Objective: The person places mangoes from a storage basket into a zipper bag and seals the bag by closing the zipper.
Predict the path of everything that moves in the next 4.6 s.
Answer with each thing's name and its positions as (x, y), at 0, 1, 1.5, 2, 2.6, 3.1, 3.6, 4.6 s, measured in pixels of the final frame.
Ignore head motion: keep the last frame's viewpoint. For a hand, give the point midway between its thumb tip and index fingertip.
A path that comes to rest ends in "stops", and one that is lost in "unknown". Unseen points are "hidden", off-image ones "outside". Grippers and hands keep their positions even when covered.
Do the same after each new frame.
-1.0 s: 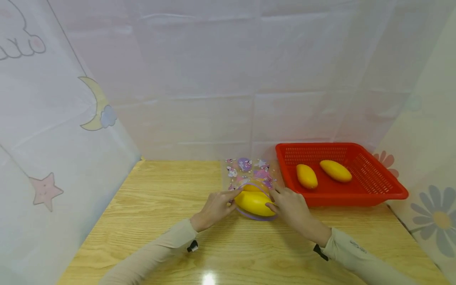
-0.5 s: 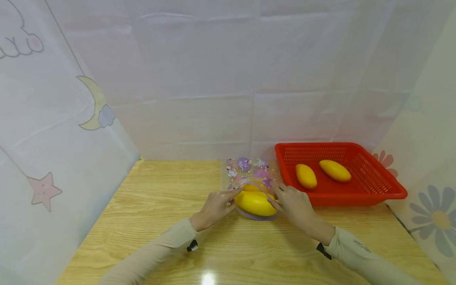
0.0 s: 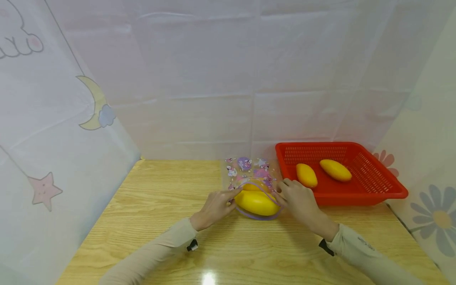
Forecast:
right hand: (282, 195) (291, 186) (295, 182) (299, 179) (305, 176) (309, 175) (311, 174) (313, 174)

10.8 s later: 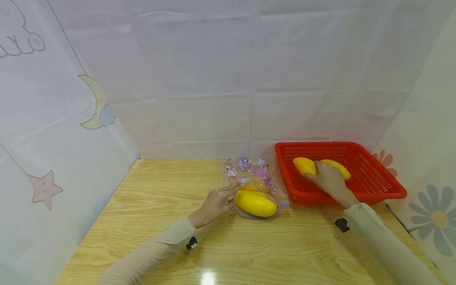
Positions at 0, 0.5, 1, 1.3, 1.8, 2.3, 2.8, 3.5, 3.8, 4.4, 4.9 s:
yellow mango: (307, 168) (307, 166) (307, 166) (307, 166) (305, 166) (302, 166) (297, 168) (293, 171) (291, 172) (285, 175) (281, 177)
right hand: (316, 169) (317, 167) (317, 167) (317, 167) (316, 167) (313, 167) (308, 170) (303, 172) (301, 173) (296, 176) (292, 179)

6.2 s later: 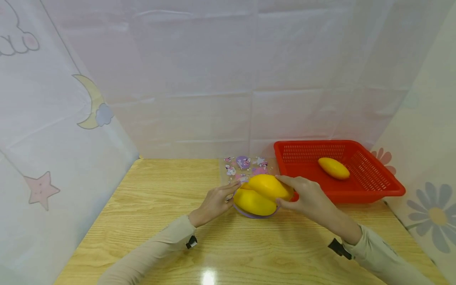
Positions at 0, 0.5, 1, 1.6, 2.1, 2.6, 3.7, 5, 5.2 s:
yellow mango: (271, 188) (268, 195) (266, 203) (264, 211) (263, 213) (262, 215) (257, 210) (252, 206) (252, 205)
right hand: (281, 191) (279, 197) (275, 205) (273, 211) (272, 214) (271, 215) (265, 213) stops

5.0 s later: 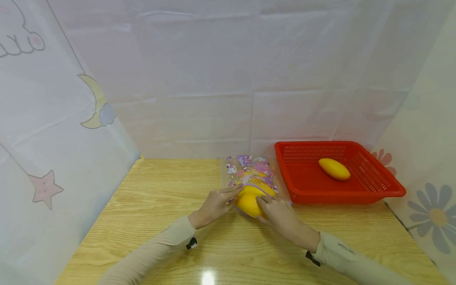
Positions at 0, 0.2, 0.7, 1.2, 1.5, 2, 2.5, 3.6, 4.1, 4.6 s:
right hand: (262, 211) (263, 211) (263, 211) (263, 211) (263, 211) (263, 209) (266, 209) (269, 205) (273, 203) (278, 200)

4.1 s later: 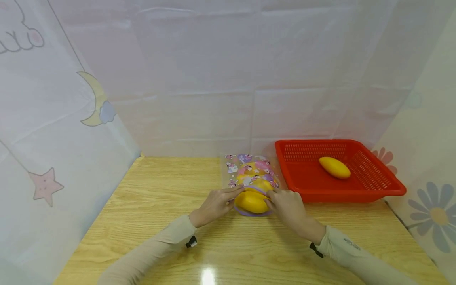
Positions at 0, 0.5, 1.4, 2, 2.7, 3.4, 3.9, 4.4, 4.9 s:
right hand: (273, 202) (278, 199) (288, 188) (293, 185) (297, 182) (301, 180) (305, 178) (308, 177) (310, 175)

